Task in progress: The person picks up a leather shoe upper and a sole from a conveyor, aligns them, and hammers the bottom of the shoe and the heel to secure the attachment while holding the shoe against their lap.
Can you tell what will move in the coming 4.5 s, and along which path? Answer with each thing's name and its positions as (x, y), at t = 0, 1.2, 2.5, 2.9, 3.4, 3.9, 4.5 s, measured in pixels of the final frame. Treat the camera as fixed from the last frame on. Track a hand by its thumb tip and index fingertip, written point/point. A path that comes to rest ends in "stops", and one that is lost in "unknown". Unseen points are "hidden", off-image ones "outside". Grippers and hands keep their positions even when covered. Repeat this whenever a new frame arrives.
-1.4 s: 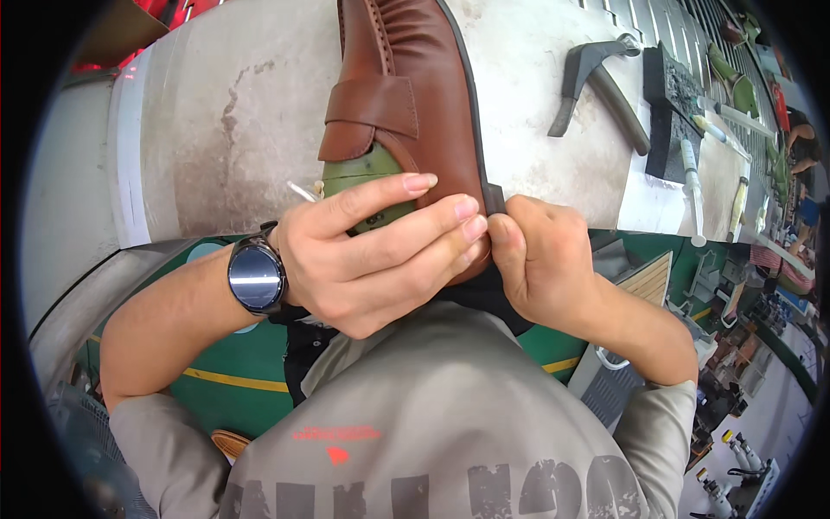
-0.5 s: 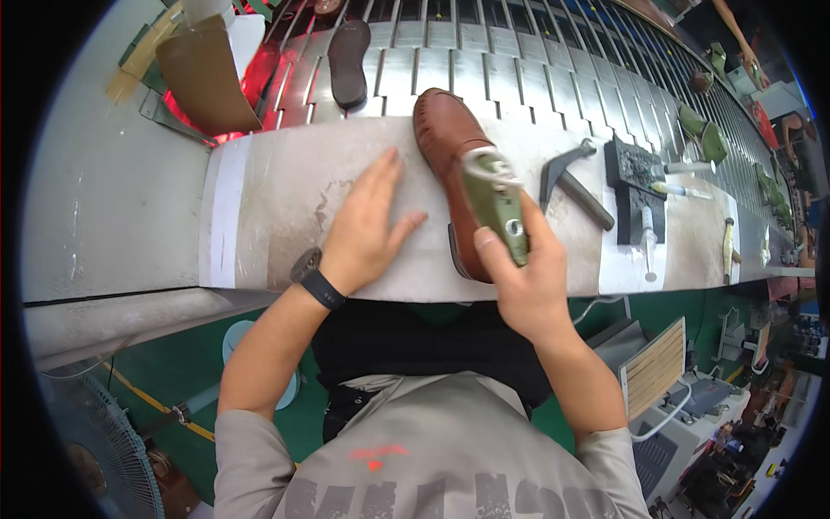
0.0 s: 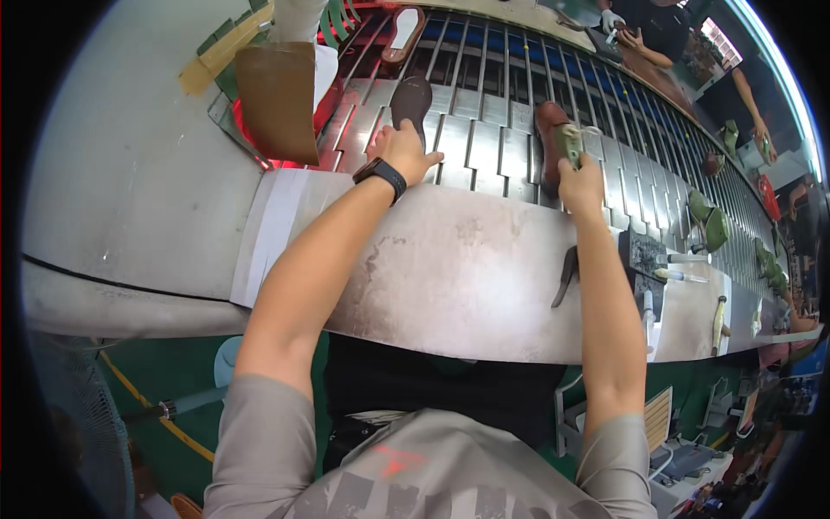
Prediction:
brown leather loafer on green last: (403, 34) (397, 32) (469, 472) (449, 478) (452, 505) (384, 473) (379, 480)
dark brown rubber sole: (411, 108) (428, 221) stops
shoemaker's hammer: (568, 270) (568, 270) (568, 270) (568, 270) (573, 291) outside (475, 457)
left hand: (432, 157)/(398, 133) (402, 69)/(364, 52) (412, 415)/(421, 360) (416, 390)/(426, 364) (410, 398)/(433, 390) (400, 373)/(451, 392) (421, 392)/(452, 400)
right hand: (563, 151)/(577, 150) (540, 219)/(550, 209) (411, 444)/(413, 386) (511, 362)/(536, 337) (562, 308)/(572, 305) outside/(519, 495) (462, 469)/(463, 466)

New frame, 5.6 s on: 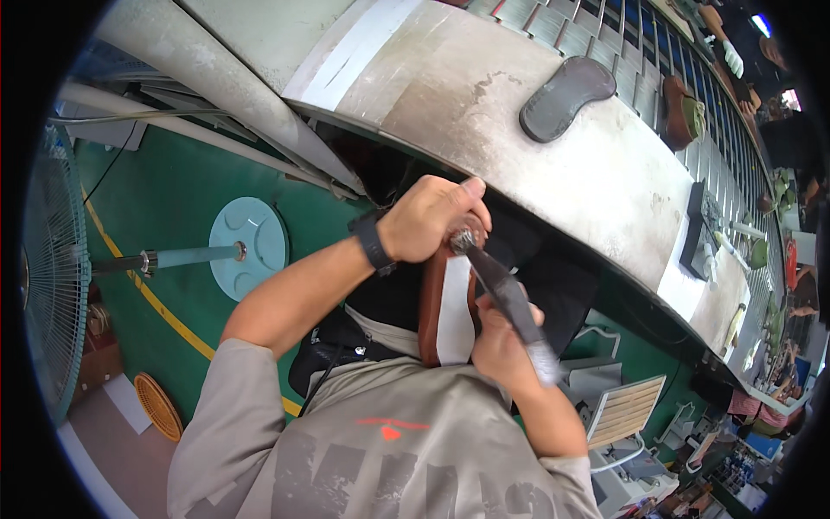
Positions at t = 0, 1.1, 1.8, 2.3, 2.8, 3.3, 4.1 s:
brown leather loafer on green last: (451, 296) (446, 298) (459, 308) (504, 80) (537, 73) (652, 75) (701, 109)
dark brown rubber sole: (565, 97) (565, 97) (555, 76) (647, 247) (612, 242) (635, 189) (648, 179)
shoemaker's hammer: (503, 296) (596, 286) (701, 178) stops
left hand: (473, 179)/(479, 239) (474, 215)/(480, 236) (486, 277)/(480, 244) (430, 106)/(424, 84) (578, 60)/(562, 26) (686, 43)/(677, 49) (720, 237)/(721, 132)
right hand: (504, 320)/(509, 333) (567, 273)/(564, 283) (514, 109)/(555, 76) (665, 280)/(647, 218) (610, 258)/(599, 238) (624, 229)/(604, 200) (618, 210)/(607, 192)

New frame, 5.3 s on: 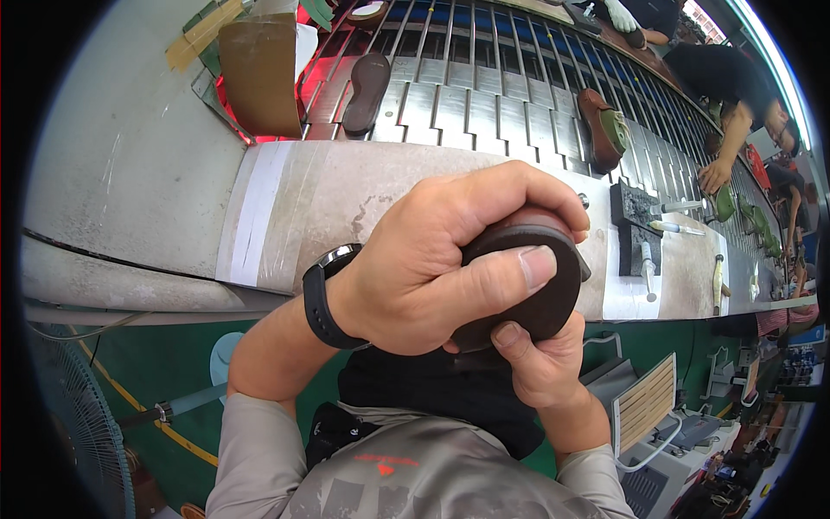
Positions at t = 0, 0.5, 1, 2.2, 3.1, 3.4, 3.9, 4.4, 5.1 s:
brown leather loafer on green last: (525, 227) (470, 242) (513, 212) (571, 229) (397, 279) (379, 296) (396, 318) (420, 330) (399, 310)
dark brown rubber sole: (521, 296) (526, 223) (566, 230) (610, 239) (407, 313) (374, 333) (388, 362) (412, 379) (394, 341)
left hand: (538, 272)/(564, 223) (531, 98)/(566, 125) (539, 232)/(561, 111) (591, 264)/(586, 175) (272, 281)/(380, 237) (220, 333)/(312, 288) (284, 456)/(321, 324) (446, 415)/(378, 328) (425, 363)/(353, 299)
right hand: (503, 322)/(476, 298) (510, 298)/(492, 283) (541, 280)/(524, 259) (547, 306)/(534, 263) (460, 336)/(470, 323) (419, 339)/(442, 334) (430, 350)/(463, 356) (433, 359)/(483, 356) (434, 346)/(470, 348)

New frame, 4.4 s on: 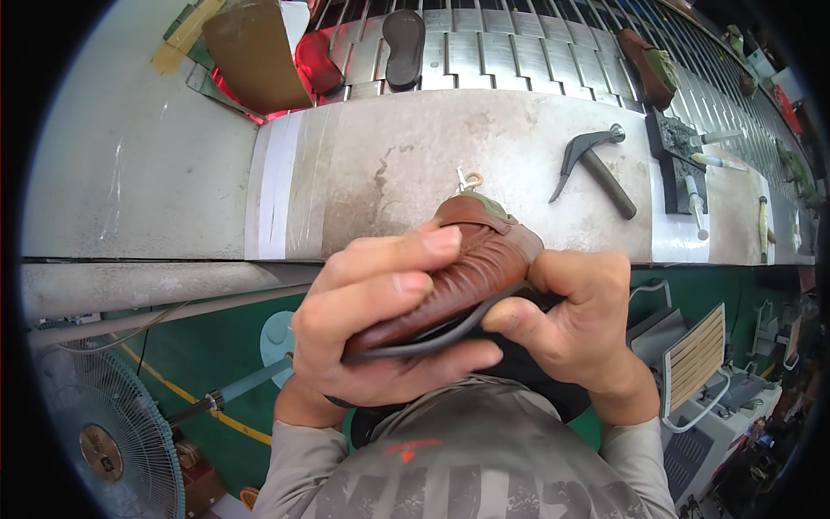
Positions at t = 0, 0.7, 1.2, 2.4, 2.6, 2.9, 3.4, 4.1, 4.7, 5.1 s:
brown leather loafer on green last: (454, 272) (427, 251) (389, 269) (445, 232) (453, 201) (431, 136) (398, 151) (402, 157) (411, 158) (414, 161)
dark brown rubber sole: (451, 332) (428, 291) (423, 308) (475, 248) (479, 228) (502, 193) (499, 217) (435, 189) (440, 190) (436, 198)
left hand: (491, 372)/(401, 271) (463, 312)/(373, 243) (309, 366)/(371, 251) (523, 200)/(505, 138) (507, 162)/(499, 104) (467, 152)/(401, 28) (454, 213)/(359, 62) (490, 259)/(395, 67) (499, 264)/(404, 75) (502, 276)/(402, 80)
right hand: (475, 309)/(530, 303) (476, 295)/(515, 295) (475, 306)/(516, 305) (554, 252)/(562, 229) (550, 210)/(560, 172) (462, 232)/(549, 101) (448, 253)/(539, 116) (414, 240)/(456, 105) (415, 229)/(463, 105) (418, 237)/(466, 113)

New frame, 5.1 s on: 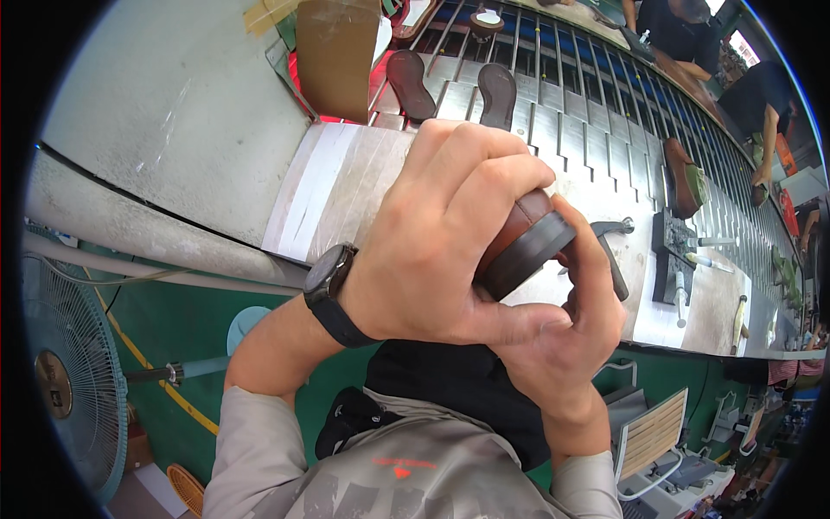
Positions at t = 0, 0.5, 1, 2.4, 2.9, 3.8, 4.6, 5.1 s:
brown leather loafer on green last: (516, 224) (439, 295) (469, 283) (480, 279) (486, 272) (499, 270) (476, 271) (501, 281)
dark brown rubber sole: (525, 257) (439, 347) (459, 319) (486, 305) (495, 300) (516, 289) (506, 273) (532, 280)
left hand: (555, 323)/(542, 169) (449, 366)/(441, 293) (453, 345)/(438, 289) (472, 322)/(474, 230) (470, 309)/(479, 236) (468, 307)/(477, 235) (463, 151)/(466, 192) (514, 168)/(498, 200)
right hand: (491, 280)/(559, 201) (439, 353)/(493, 271) (468, 331)/(483, 296) (502, 309)/(522, 294) (514, 302)/(522, 230) (541, 276)/(541, 227) (527, 222)/(522, 237) (514, 203)/(521, 220)

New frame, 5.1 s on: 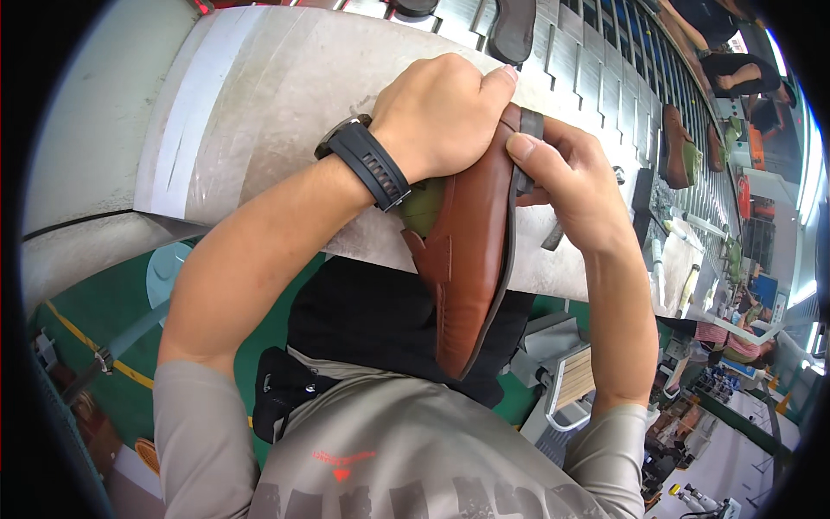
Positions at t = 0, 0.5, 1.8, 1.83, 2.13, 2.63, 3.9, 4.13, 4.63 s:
brown leather loafer on green last: (467, 234) (476, 238) (469, 236) (465, 232) (471, 239) (463, 232) (420, 331) (413, 334) (540, 311)
dark brown rubber sole: (511, 237) (524, 238) (512, 241) (510, 239) (523, 178) (506, 238) (469, 319) (458, 318) (619, 325)
left hand: (505, 76)/(469, 114) (513, 83)/(479, 110) (503, 96)/(495, 95) (499, 95)/(489, 93) (495, 100)/(483, 91) (497, 99)/(488, 88) (450, 306)/(453, 235) (426, 332)/(434, 249) (463, 409)/(575, 243)
right hand: (509, 131)/(503, 150) (574, 60)/(520, 69) (545, 127)/(548, 97) (558, 153)/(561, 112) (545, 198)/(574, 133) (567, 126)/(558, 108) (482, 293)/(486, 324) (459, 309)/(475, 335) (542, 381)/(537, 376)

